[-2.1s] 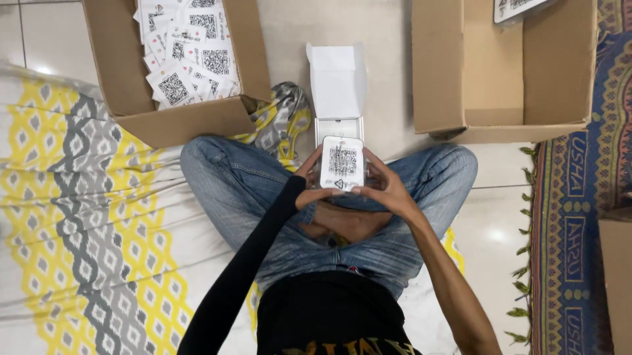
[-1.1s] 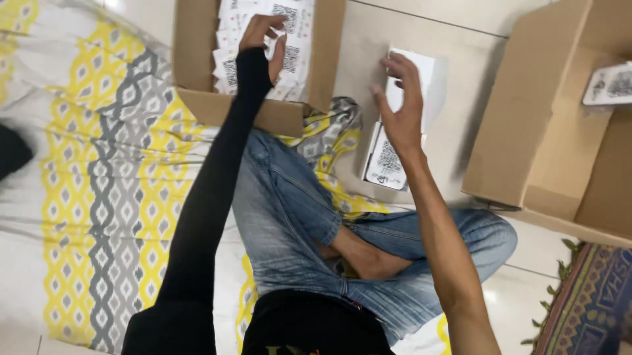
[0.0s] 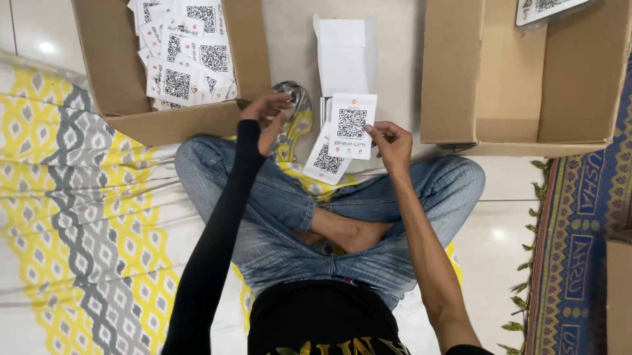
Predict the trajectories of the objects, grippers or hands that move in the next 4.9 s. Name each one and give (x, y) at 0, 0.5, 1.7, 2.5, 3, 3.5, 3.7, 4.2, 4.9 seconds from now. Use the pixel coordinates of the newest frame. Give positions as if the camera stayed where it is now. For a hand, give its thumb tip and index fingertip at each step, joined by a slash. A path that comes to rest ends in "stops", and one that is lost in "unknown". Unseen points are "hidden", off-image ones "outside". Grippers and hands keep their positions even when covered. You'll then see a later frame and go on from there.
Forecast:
small white product box: (345, 89) (345, 89) (348, 146) (335, 148) (332, 142) (342, 7) outside hidden hidden
white QR code card: (327, 160) (216, 78) (222, 77) stops
small white product box: hidden hidden hidden (42, 277) (42, 277) (42, 277) (42, 277) (42, 277) (161, 253)
left hand: (288, 114)/(287, 97) (205, 86)/(167, 62) (325, 170)/(328, 120) (324, 176)/(312, 155) (322, 172)/(318, 163) (329, 102)/(322, 56) (329, 91)/(330, 62) (112, 246)/(103, 237) (192, 258)/(176, 247)
right hand: (368, 128)/(369, 127) (357, 125)/(363, 124) (369, 159)/(365, 125) (353, 183)/(364, 170) (350, 179)/(358, 167) (341, 111)/(354, 67) (325, 108)/(324, 79) (207, 214)/(194, 211) (186, 248)/(182, 219)

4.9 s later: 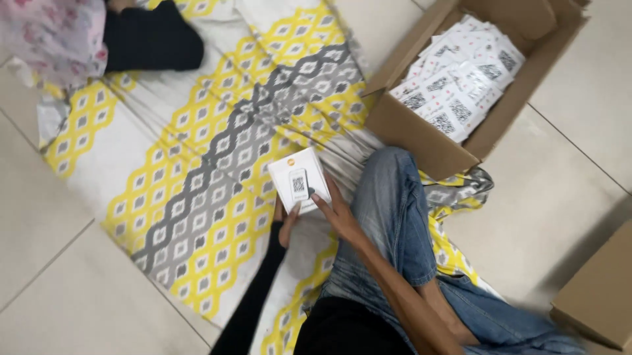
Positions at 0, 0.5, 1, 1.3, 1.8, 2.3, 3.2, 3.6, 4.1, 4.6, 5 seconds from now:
small white product box: (300, 183) (539, 260) (540, 256) (533, 245) (542, 248) (534, 235) (517, 234) (517, 233) (518, 230) (524, 233) (526, 233)
left hand: (297, 206)/(285, 186) (470, 275)/(520, 265) (486, 268)/(547, 264) (498, 256)/(488, 249) (557, 235)/(572, 234) (500, 239)/(504, 229) (474, 238)/(508, 232) (481, 236)/(505, 232) (490, 238)/(506, 236) (495, 241)/(515, 239) (496, 242)/(517, 238)
right hand: (316, 197)/(325, 175) (527, 270)/(531, 258) (517, 282)/(520, 262) (498, 273)/(524, 261) (500, 257)/(523, 256) (513, 268)/(533, 259) (483, 259)/(530, 245) (484, 256)/(528, 245) (498, 253)/(517, 252) (504, 252)/(541, 246) (499, 252)/(548, 246)

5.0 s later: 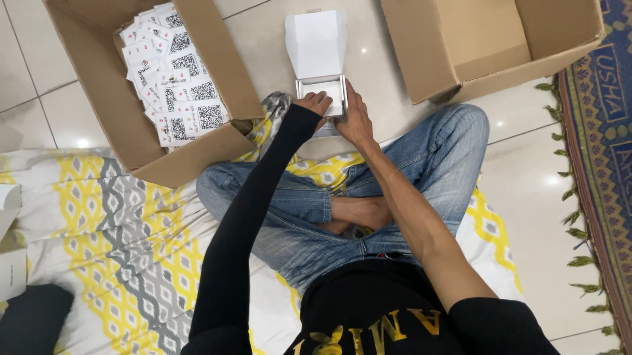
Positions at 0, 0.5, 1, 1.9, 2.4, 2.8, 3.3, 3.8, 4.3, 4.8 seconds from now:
white QR code card: (208, 116) (208, 116) (208, 116) (208, 116) (208, 116) (208, 116) (208, 116) (208, 116) (208, 116) (192, 96)
small white product box: (321, 95) (322, 92) (322, 89) (335, 110) (325, 111) stops
white QR device in plastic wrap: outside outside outside outside outside outside (355, 230) (327, 128) (322, 120) (320, 110)
left hand: (324, 122)/(327, 102) (324, 113)/(330, 95) (321, 112)/(329, 94) (334, 137)/(335, 113) (444, 50)/(450, 29) (462, 86)/(465, 28) (356, 261)/(331, 212) (327, 154)/(308, 118) (322, 145)/(310, 116) (201, 100)/(170, 79)
right hand: (335, 124)/(347, 78) (343, 118)/(348, 77) (343, 109)/(350, 76) (352, 128)/(341, 93) outside outside (379, 238)/(377, 206) (349, 145)/(345, 113) (338, 133)/(331, 111) (182, 88)/(173, 83)

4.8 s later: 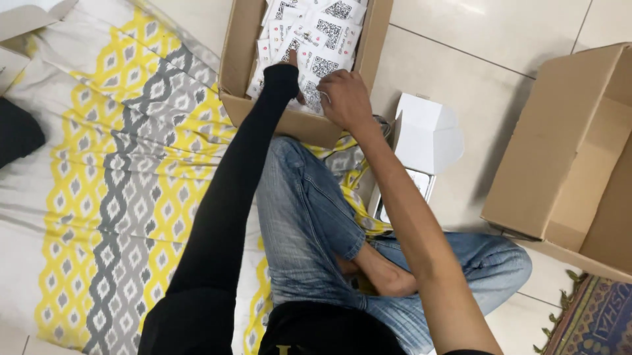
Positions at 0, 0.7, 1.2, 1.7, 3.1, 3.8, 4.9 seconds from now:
white QR code card: (313, 95) (409, 225) (420, 225) (420, 225) hidden hidden hidden
small white product box: (410, 176) (410, 176) (416, 193) (424, 208) (419, 181) (487, 27) hidden
small white product box: hidden hidden hidden hidden hidden (117, 244) (204, 247)
left hand: (306, 93)/(293, 56) (394, 215)/(389, 216) (409, 181)/(405, 145) (403, 207)/(412, 176) (395, 216)/(397, 178) (391, 212)/(402, 185) (213, 245)/(181, 231)
right hand: (321, 92)/(317, 81) (417, 230)/(417, 228) (450, 180)/(476, 158) (442, 222)/(452, 196) (425, 230)/(452, 202) (388, 223)/(393, 199) (217, 229)/(228, 197)

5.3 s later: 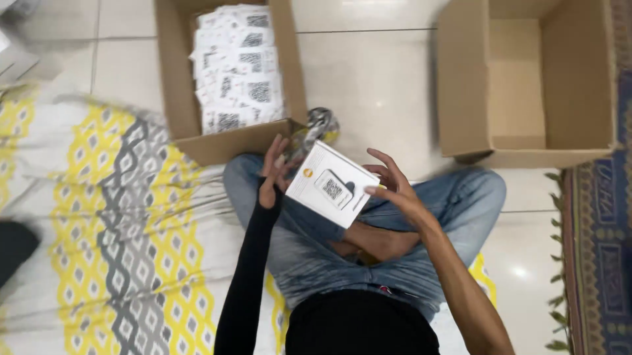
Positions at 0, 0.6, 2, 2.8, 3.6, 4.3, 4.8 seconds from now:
small white product box: (331, 184) (390, 150) (382, 118) (379, 128) (373, 113) (374, 111) (378, 112)
left hand: (281, 167)/(280, 140) (371, 167)/(352, 152) (369, 155)/(372, 132) (367, 139)/(375, 131) (365, 126)/(374, 116) (366, 121)/(373, 106) (379, 136)/(368, 116)
right hand: (365, 194)/(369, 153) (406, 159)/(398, 153) (395, 177)/(389, 155) (386, 168)/(384, 157) (381, 141)/(379, 136) (375, 141)/(367, 130) (396, 136)/(400, 118)

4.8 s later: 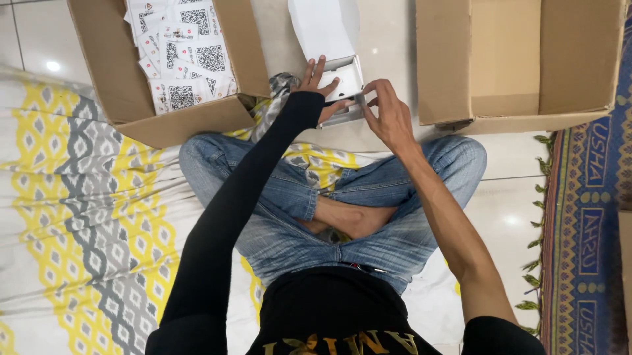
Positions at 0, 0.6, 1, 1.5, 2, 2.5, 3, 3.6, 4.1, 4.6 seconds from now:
small white product box: (337, 84) (335, 84) (328, 74) (323, 76) (339, 82) (328, 86) (327, 91) (340, 94) (340, 92) (346, 89)
open brown cardboard carton: (515, 61) (515, 61) (515, 61) (515, 61) (515, 61) outside outside outside stops
cardboard carton full of QR devices: (626, 276) (626, 276) (626, 276) (626, 276) (626, 276) (626, 276) (626, 276) outside outside (586, 127)
left hand: (348, 105)/(336, 80) (326, 100)/(334, 70) (318, 92)/(327, 49) (323, 95)/(325, 45) (331, 101)/(337, 51) (321, 111)/(329, 64) (309, 114)/(315, 67) (312, 112)/(320, 64) (328, 109)/(338, 59) (335, 107)/(343, 57)
right hand: (360, 110)/(364, 89) (356, 103)/(340, 57) (346, 91)/(334, 45) (338, 97)/(338, 47) (523, 142)/(538, 150) (401, 48)/(403, 19) outside (630, 262)/outside (590, 180)/(594, 184) (535, 21)/(536, 18)

